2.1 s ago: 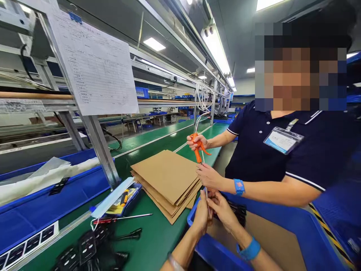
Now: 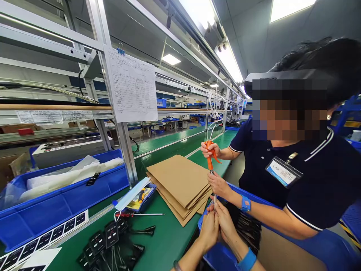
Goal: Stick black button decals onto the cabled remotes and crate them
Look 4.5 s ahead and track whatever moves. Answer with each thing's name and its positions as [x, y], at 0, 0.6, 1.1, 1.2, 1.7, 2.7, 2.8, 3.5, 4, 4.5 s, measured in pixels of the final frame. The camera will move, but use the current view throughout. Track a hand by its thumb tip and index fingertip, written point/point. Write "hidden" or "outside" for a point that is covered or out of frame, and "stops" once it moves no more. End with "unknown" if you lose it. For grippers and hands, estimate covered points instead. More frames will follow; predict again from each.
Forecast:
white cable: [214, 197] [214, 198] [212, 200] [212, 200] [212, 200] [215, 188] [210, 183] hidden hidden hidden
white sheet of black decals: [37, 262] [37, 262] [37, 262] [37, 262] [37, 262] [37, 262] [37, 262] [37, 262] outside outside
left hand: [218, 211]/[220, 212] [216, 214]/[219, 214] [215, 216]/[218, 214] [214, 215]/[217, 214] [215, 215]/[218, 217] [222, 197]/[223, 202] [221, 192]/[222, 197] [194, 258]/[194, 257] outside unknown
right hand: [213, 201]/[209, 196] [212, 203]/[208, 198] [211, 205]/[206, 200] [211, 204]/[206, 199] [212, 205]/[207, 199] [216, 188]/[211, 186] [215, 184]/[211, 184] [184, 180]/[186, 180] outside outside

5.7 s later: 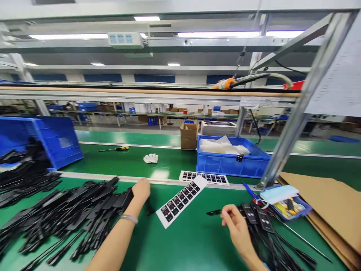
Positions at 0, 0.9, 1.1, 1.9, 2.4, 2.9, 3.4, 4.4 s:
black cabled remote: hidden [211, 229] [212, 235] [217, 240] [217, 240] [212, 233] [210, 231] [241, 211]
black button decal: [214, 212] [224, 224] [222, 229] [218, 236] [218, 237] [212, 230] [211, 227] [241, 211]
right hand: [224, 211]/[223, 214] [229, 214]/[229, 218] [225, 217]/[227, 221] [218, 224]/[221, 228] [218, 224]/[221, 229] [211, 240]/[210, 217] [213, 231]/[208, 216] [245, 219]/[242, 200]

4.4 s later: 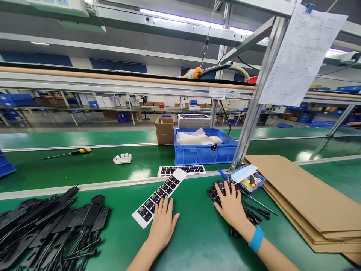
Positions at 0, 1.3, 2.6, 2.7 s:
black cabled remote: [101, 219] [88, 236] [191, 221] [191, 221]
black button decal: hidden [197, 202] [192, 218] [191, 219]
left hand: [175, 212]/[173, 200] [103, 217]/[107, 213] [195, 230]/[192, 217] [195, 227]/[192, 218]
right hand: [219, 200]/[216, 185] [203, 200]/[204, 199] [192, 208]/[195, 211] [192, 208]/[195, 212]

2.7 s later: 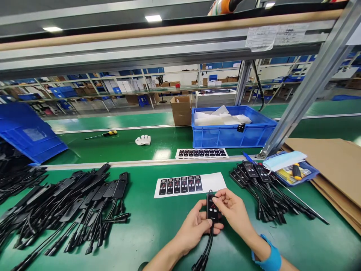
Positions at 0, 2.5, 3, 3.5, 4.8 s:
white sheet of black decals: [190, 184] hidden hidden [193, 194] [192, 192]
black cabled remote: [121, 185] [121, 185] [121, 185] [121, 185] [177, 185]
black button decal: [198, 183] hidden hidden [204, 195] [213, 196]

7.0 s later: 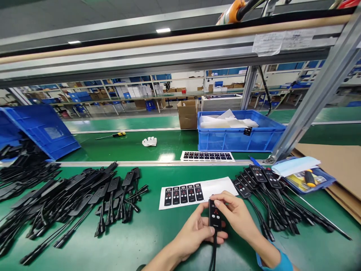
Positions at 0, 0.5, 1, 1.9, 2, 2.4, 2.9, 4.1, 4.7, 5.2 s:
white sheet of black decals: [197, 193] [197, 193] [197, 193] [197, 193] [197, 193] [197, 193] [203, 200] [197, 202] stops
black cabled remote: [215, 216] [215, 216] [215, 216] [206, 205] [205, 206] [219, 188] hidden hidden hidden hidden
black cabled remote: [128, 179] [128, 179] [128, 179] [128, 179] [128, 179] [128, 179] [128, 179] [174, 182] [212, 212] [215, 213]
black button decal: [215, 214] [216, 215] [216, 214] [205, 202] [205, 203] [219, 187] hidden hidden hidden hidden
black button decal: [199, 192] [199, 192] [199, 192] [199, 192] [199, 192] [199, 192] [199, 192] [216, 198] [216, 208] [215, 211]
left hand: [220, 231]/[215, 207] [221, 229]/[215, 208] [220, 229]/[213, 208] [206, 208]/[200, 195] [206, 208]/[202, 196] [209, 215]/[208, 197] [183, 216]/[195, 198] [179, 190]/[175, 178] [218, 228]/[210, 208] [218, 227]/[212, 210]
right hand: [215, 201]/[210, 200] [215, 202]/[210, 191] [215, 201]/[210, 192] [209, 206]/[200, 196] [209, 206]/[200, 199] [222, 197]/[220, 182] [215, 196]/[210, 190] [225, 195]/[223, 194] [218, 198]/[218, 200] [214, 200]/[216, 203]

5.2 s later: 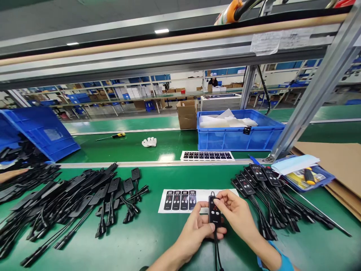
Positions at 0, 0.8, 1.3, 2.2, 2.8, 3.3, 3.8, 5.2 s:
black cabled remote: [215, 212] [214, 212] [207, 207] [251, 180] hidden hidden hidden hidden
black cabled remote: hidden hidden hidden hidden hidden [116, 190] [141, 169] [205, 210]
black button decal: [192, 199] [192, 199] [192, 199] [192, 199] [184, 215] [192, 208] [201, 200] [202, 210]
left hand: [218, 226]/[212, 209] [220, 225]/[212, 211] [208, 205]/[204, 198] [190, 212]/[198, 203] [175, 225]/[180, 214] [137, 174]/[130, 166] [148, 168]/[149, 166] [210, 226]/[206, 202]
right hand: [214, 199]/[216, 202] [215, 199]/[217, 194] [203, 230]/[202, 190] [249, 185]/[244, 174] [191, 196]/[193, 199] unknown

